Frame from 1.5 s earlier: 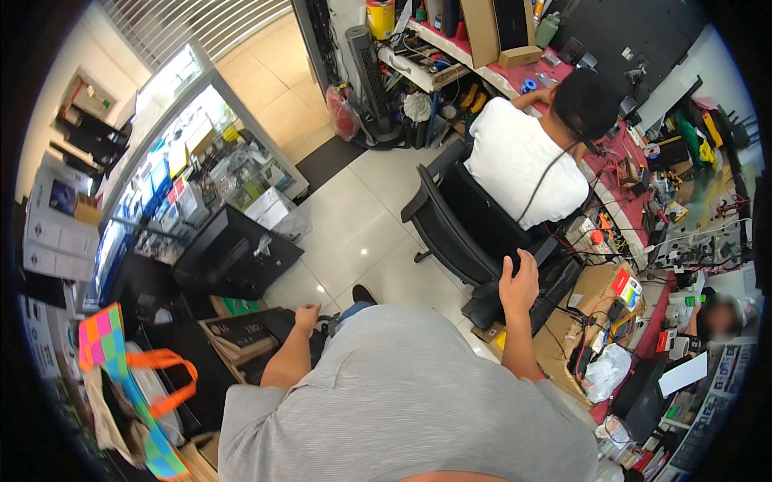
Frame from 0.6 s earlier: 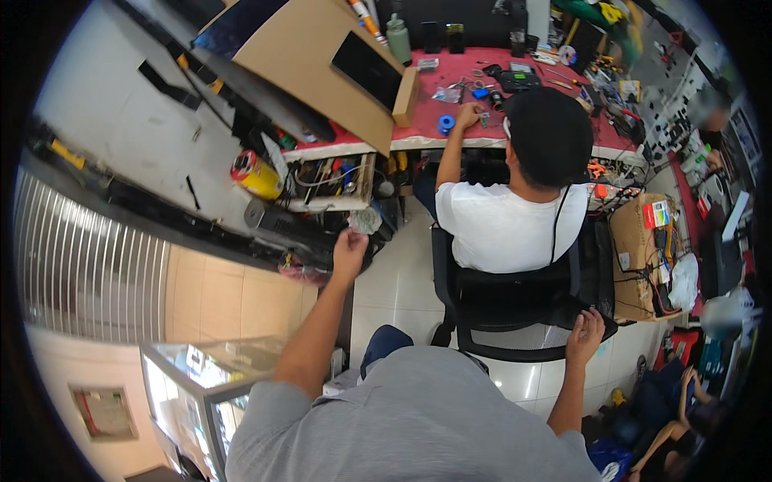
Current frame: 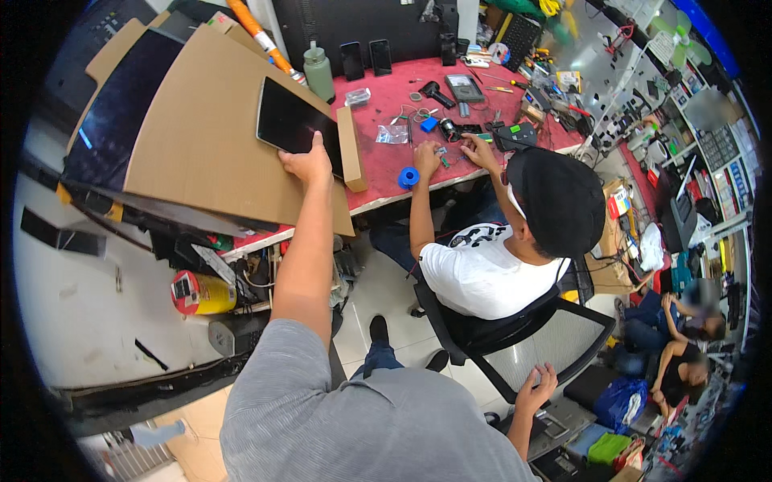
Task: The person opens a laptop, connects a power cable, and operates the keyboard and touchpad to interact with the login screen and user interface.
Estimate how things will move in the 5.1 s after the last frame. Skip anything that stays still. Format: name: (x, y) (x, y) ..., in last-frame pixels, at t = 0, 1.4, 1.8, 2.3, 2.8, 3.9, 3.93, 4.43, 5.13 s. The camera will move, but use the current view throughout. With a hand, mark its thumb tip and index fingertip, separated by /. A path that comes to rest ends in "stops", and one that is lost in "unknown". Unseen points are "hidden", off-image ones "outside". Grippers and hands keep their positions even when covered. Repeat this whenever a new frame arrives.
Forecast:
black and silver ASUS laptop: (297, 124) (224, 50) outside (685, 329) (662, 367) (686, 306) (686, 303) (683, 258) (675, 240)
left hand: (317, 136)/(280, 149) (194, 78)/(169, 94) (61, 318)/(50, 206) (684, 317)/(684, 282) (668, 326)/(667, 316) (657, 303)/(652, 301) (656, 303)/(652, 300) (652, 273)/(646, 265) (660, 276)/(650, 264)
right hand: (534, 372)/(539, 368) (517, 365)/(520, 363) (545, 382)/(549, 377) (644, 443)/(659, 430) (640, 399)/(641, 386) (695, 301)/(688, 293) (695, 297)/(688, 290) (687, 263)/(681, 257) (680, 234)/(677, 236)

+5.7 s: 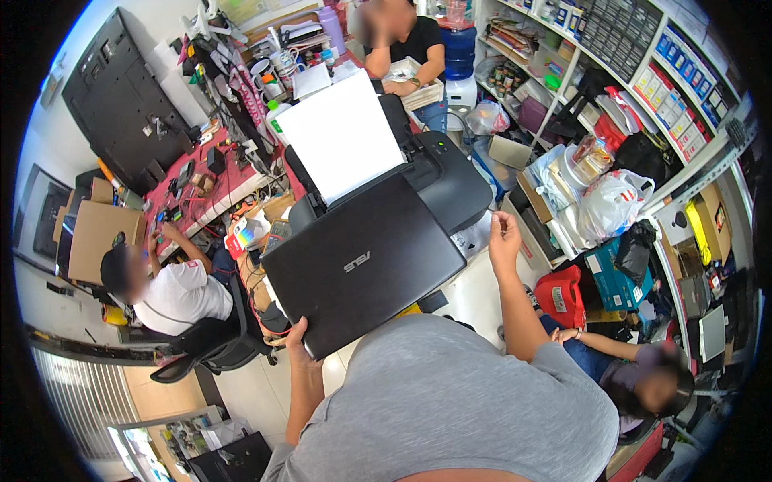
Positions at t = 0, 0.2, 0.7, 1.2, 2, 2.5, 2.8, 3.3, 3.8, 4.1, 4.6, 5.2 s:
black and silver ASUS laptop: (362, 261) (370, 254) (382, 228) (377, 226) (381, 227) (380, 226) (379, 225) (380, 224) (379, 224) (379, 225) (362, 193) (364, 191)
left hand: (303, 320)/(310, 301) (311, 307)/(319, 291) (333, 264)/(321, 263) (334, 264)/(312, 270) (355, 304)/(317, 273) (351, 301)/(316, 275) (352, 302)/(314, 274) (350, 302)/(311, 273) (325, 288)/(323, 272) (303, 256)/(297, 245) (256, 150)/(257, 152) (246, 170)/(265, 169)
right hand: (492, 217)/(493, 216) (456, 229)/(451, 228) (458, 212)/(461, 205) (456, 207)/(462, 200) (466, 244)/(479, 231) (467, 246)/(475, 226) (467, 243)/(477, 227) stops

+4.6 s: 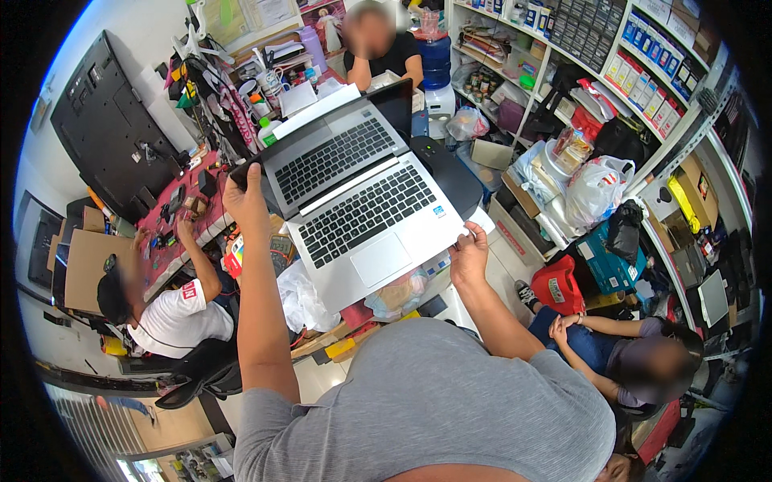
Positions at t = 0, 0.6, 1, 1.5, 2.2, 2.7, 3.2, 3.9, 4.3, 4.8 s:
black and silver ASUS laptop: (358, 199) (359, 198) (360, 196) (362, 201) (370, 199) (374, 204) (377, 202) (369, 205) stops
black power cable: hidden hidden hidden hidden hidden hidden hidden (443, 198) (447, 210) (410, 148)
left hand: (254, 164)/(254, 166) (243, 185)/(261, 184) (256, 204)/(271, 199) (265, 210)/(278, 204) (275, 209)/(290, 210) (283, 217)/(296, 215) (301, 225)/(293, 220) (293, 249)/(272, 240) (290, 263)/(274, 254) (291, 263)/(279, 257)
right hand: (458, 235)/(468, 222) (456, 235)/(466, 223) (461, 232)/(471, 221) (466, 228)/(468, 215) (470, 228)/(467, 216) (477, 231)/(472, 220) (487, 222)/(481, 220) (448, 213)/(447, 207) (456, 225)/(456, 224) (415, 165)/(414, 154)

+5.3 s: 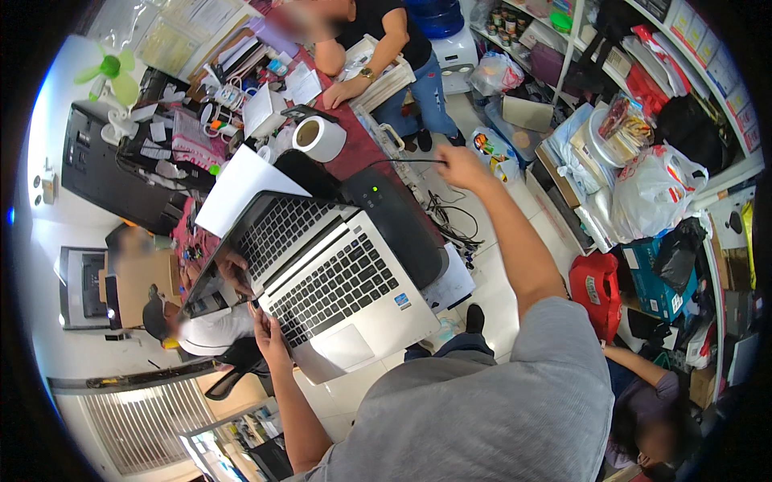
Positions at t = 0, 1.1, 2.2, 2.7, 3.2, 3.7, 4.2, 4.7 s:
black power cable: (410, 160) (461, 328) (457, 384) (407, 400) (444, 400) (452, 366) (421, 352) (461, 344)
left hand: (272, 319)/(261, 306) (334, 371)/(336, 371) (419, 423)/(432, 413) (408, 387)/(409, 401) (431, 388)/(445, 396) (275, 340)/(280, 331) (295, 348)/(294, 338) (310, 354)/(307, 342)
right hand: (438, 167)/(442, 158) (445, 335)/(438, 338) (488, 355)/(514, 311) (474, 392)/(487, 376) (450, 408)/(442, 404) (471, 369)/(477, 354) (420, 355)/(428, 351) (474, 348)/(472, 346)

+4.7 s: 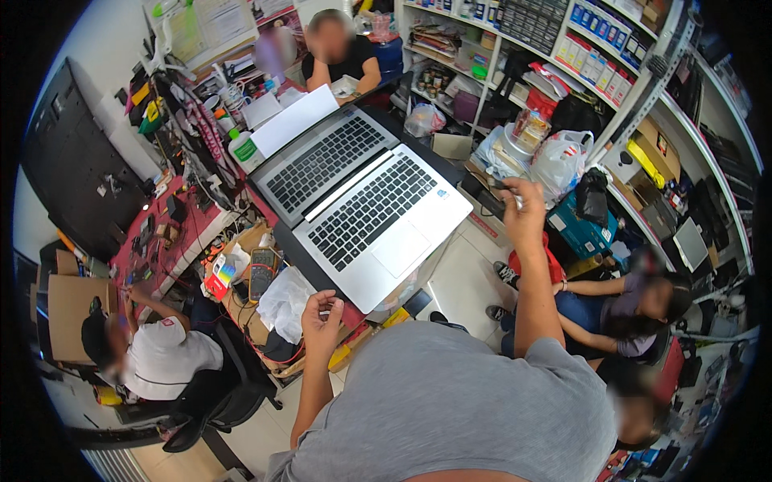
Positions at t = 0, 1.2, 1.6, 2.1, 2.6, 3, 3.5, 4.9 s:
black power cable: (497, 193) (267, 77) (222, 204) (250, 279) (285, 294) (287, 272) (290, 263) (280, 265)
left hand: (340, 302)/(333, 293) (308, 336)/(303, 331) (303, 329)/(297, 321) (282, 321)/(257, 302) (314, 306)/(308, 296) (302, 266)/(296, 262) (304, 255)/(299, 255) (295, 254)/(289, 251)
right hand: (505, 193)/(506, 183) (255, 60)/(244, 60) (202, 173)/(190, 178) (279, 322)/(269, 317) (324, 301)/(316, 289) (383, 262)/(379, 250) (456, 203)/(461, 194) (423, 171)/(430, 165)

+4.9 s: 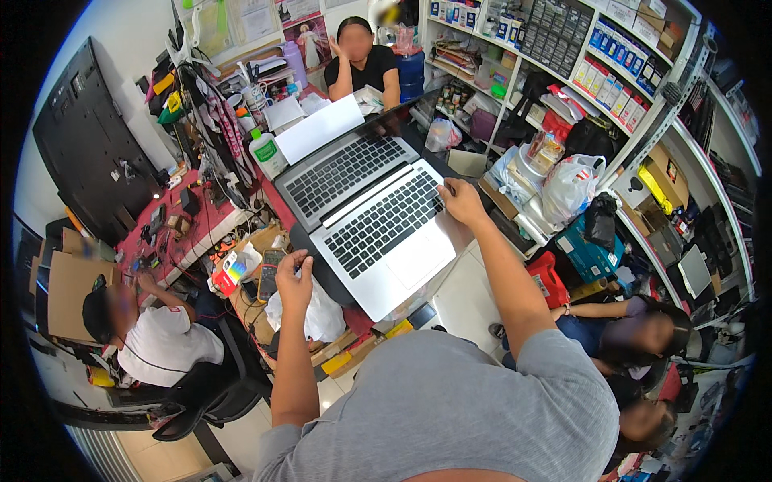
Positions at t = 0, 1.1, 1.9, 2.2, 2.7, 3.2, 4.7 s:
left hand: (309, 258)/(303, 255) (389, 330)/(333, 275) stops
right hand: (441, 187)/(448, 181) (453, 203)/(459, 191) stops

